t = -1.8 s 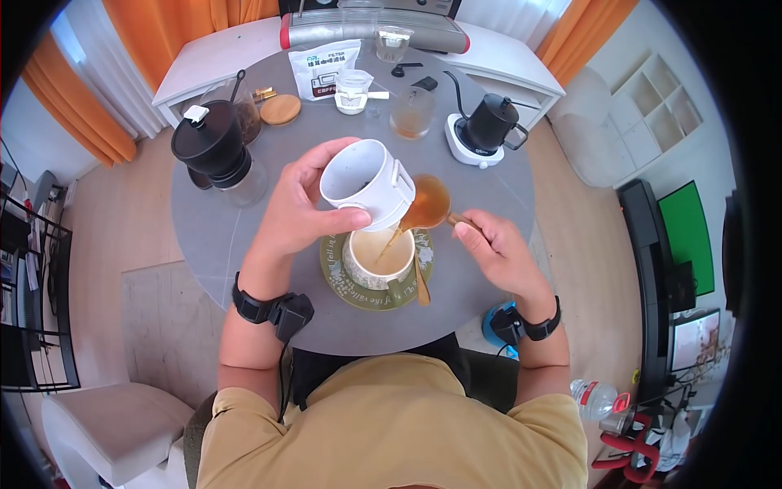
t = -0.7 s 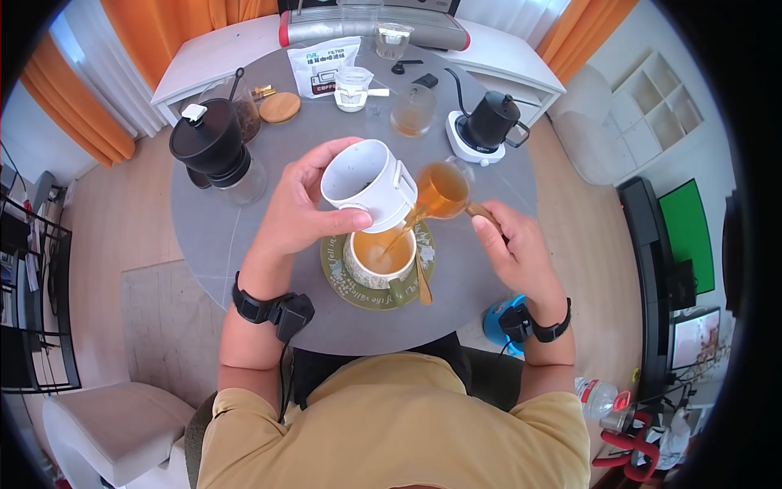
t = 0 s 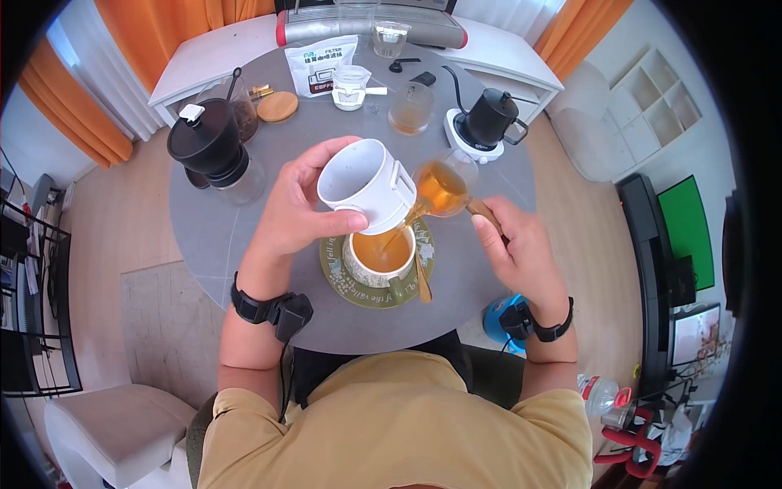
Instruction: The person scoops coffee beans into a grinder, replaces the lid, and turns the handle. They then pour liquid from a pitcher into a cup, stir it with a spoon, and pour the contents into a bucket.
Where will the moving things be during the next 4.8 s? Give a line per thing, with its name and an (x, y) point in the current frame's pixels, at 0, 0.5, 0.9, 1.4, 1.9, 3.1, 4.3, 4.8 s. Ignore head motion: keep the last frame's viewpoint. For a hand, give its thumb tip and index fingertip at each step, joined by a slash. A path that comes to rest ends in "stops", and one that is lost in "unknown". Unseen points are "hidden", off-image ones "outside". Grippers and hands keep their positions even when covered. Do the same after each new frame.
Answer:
white coffee dripper: (368, 185) hidden hidden hidden (368, 189) (424, 126) stops
glass pitcher with wooden handle: (445, 186) (444, 187) (427, 204) (419, 218) (415, 223) (420, 151) stops
right hand: (477, 223)/(483, 217) (472, 227)/(479, 219) (450, 244)/(459, 232) (447, 258)/(453, 236) (447, 247)/(443, 249) (447, 154)/(441, 169) (420, 138)/(435, 113) (525, 114)/(524, 125)

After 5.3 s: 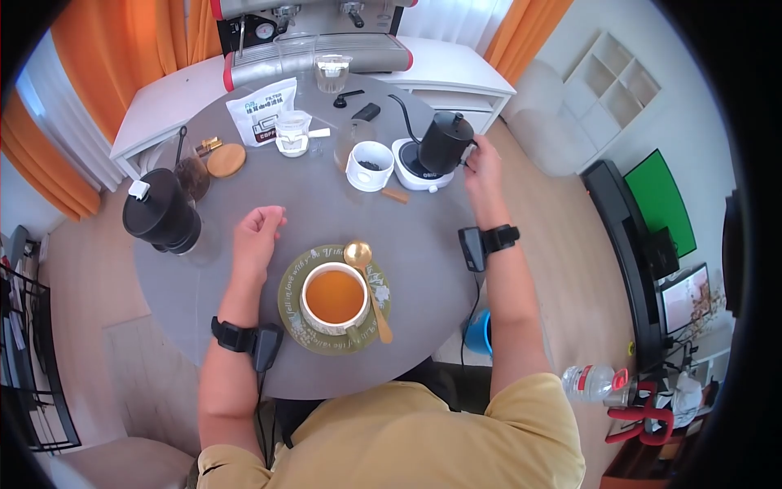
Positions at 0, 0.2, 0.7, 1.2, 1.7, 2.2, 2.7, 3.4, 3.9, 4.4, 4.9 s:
black gooseneck kettle: (445, 143) (469, 151) (479, 168) (480, 165) (483, 155) (462, 146) (434, 144) stops
left hand: (279, 210)/(284, 212) (296, 223)/(299, 225) (310, 247)/(311, 251) (311, 247)/(310, 252) (311, 247)/(311, 252) (311, 247)/(311, 251) (311, 247)/(312, 252) (309, 250)/(308, 254) (310, 250)/(309, 255) (340, 306)/(318, 318) (358, 339)/(341, 351)
right hand: (475, 133)/(479, 143) (500, 135)/(506, 146) (507, 143)/(507, 152) (511, 139)/(512, 146) (515, 128)/(518, 138) (494, 134)/(504, 153) (467, 137)/(469, 149) (393, 280)/(413, 285) (359, 352)/(378, 339) (380, 277)/(391, 288) (381, 282)/(393, 295)

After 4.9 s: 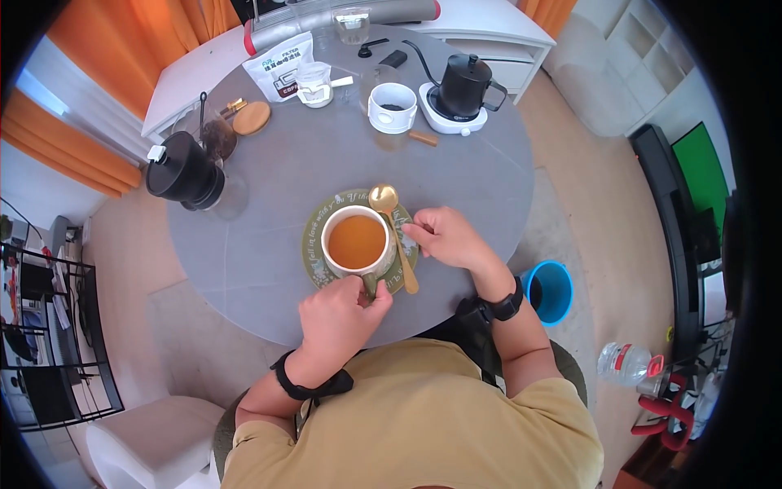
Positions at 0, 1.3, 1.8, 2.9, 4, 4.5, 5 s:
left hand: (378, 287)/(360, 300) (313, 265)/(308, 253) (283, 152)/(296, 158) (288, 162)/(298, 170) stops
right hand: (406, 227)/(421, 242) (408, 226)/(421, 240) (408, 223)/(420, 238) (379, 123)/(400, 93) (384, 123)/(404, 83) (388, 126)/(397, 78) (389, 127)/(396, 78)

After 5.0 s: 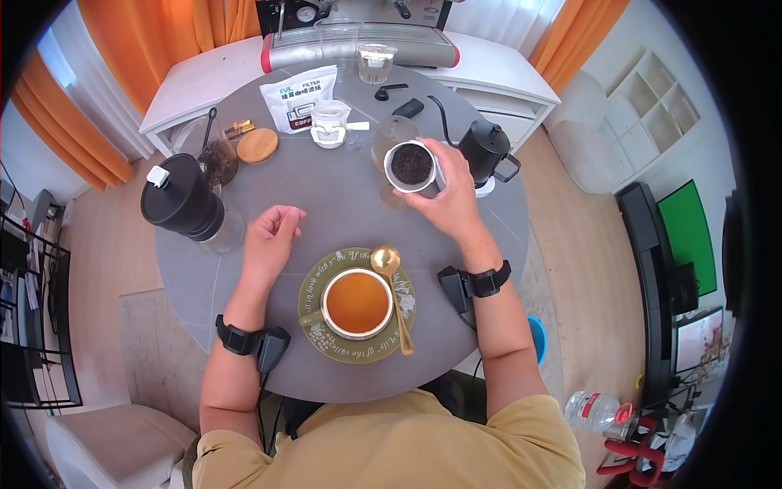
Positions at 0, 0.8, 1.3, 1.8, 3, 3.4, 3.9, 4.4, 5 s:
white coffee dripper: (412, 166) (423, 157) (416, 156) (414, 159) (421, 131) (401, 114) stops
glass pitcher with wooden handle: (398, 192) (398, 192) (398, 192) (398, 192) (398, 192) (398, 192) (401, 188) (394, 193) (372, 273)
right hand: (405, 190)/(423, 142) (425, 154)/(426, 151) (400, 178)/(432, 142) (400, 179)/(429, 144) (417, 133)/(432, 122) (388, 121)/(411, 103) (428, 194)/(436, 205) (422, 215)/(415, 231) (414, 305)/(420, 291)

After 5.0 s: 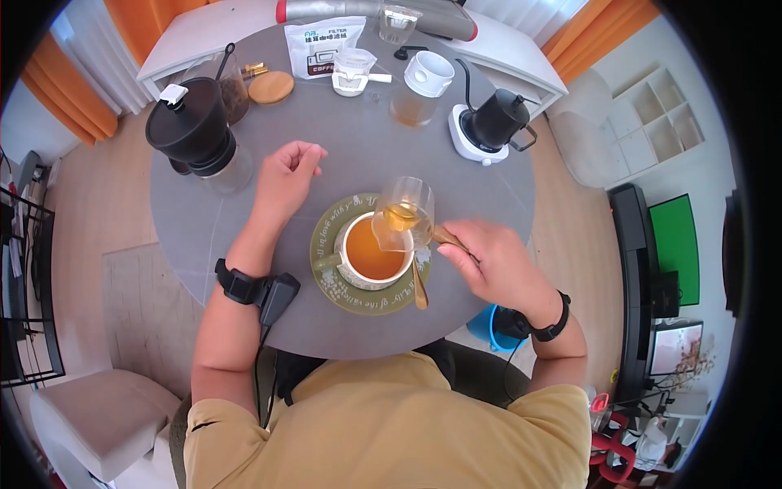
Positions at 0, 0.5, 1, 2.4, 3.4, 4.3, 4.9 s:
white coffee dripper: (429, 73) (429, 73) (429, 73) (429, 73) (448, 95) (429, 74) (441, 76)
glass pitcher with wooden handle: (403, 214) (413, 214) (425, 210) (429, 138) stops
left hand: (319, 149)/(325, 156) (319, 149)/(325, 156) (320, 149)/(326, 156) (317, 149)/(324, 159) (317, 150)/(323, 159) (318, 151)/(322, 157) (326, 276)/(327, 255)
right hand: (444, 252)/(450, 238) (451, 254)/(458, 234) (462, 254)/(471, 229) (446, 141)/(463, 144) (441, 100)/(466, 77) (419, 79)/(453, 61) (417, 291)/(430, 267)

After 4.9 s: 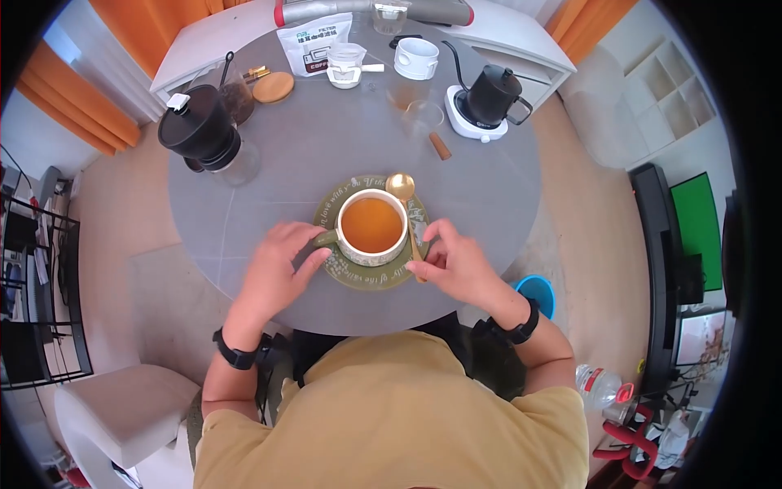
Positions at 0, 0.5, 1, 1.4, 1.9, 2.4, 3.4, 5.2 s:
gold spoon: (411, 229) (480, 189) (405, 212) (390, 215) (400, 210) (411, 221) (408, 210) (407, 213)
right hand: (415, 266)/(428, 242) (503, 183)/(501, 179) (404, 208)/(408, 203) (400, 217)/(401, 210) (410, 215)/(410, 210) (420, 217)/(419, 218) (432, 195)/(420, 200) (438, 217)/(440, 216)

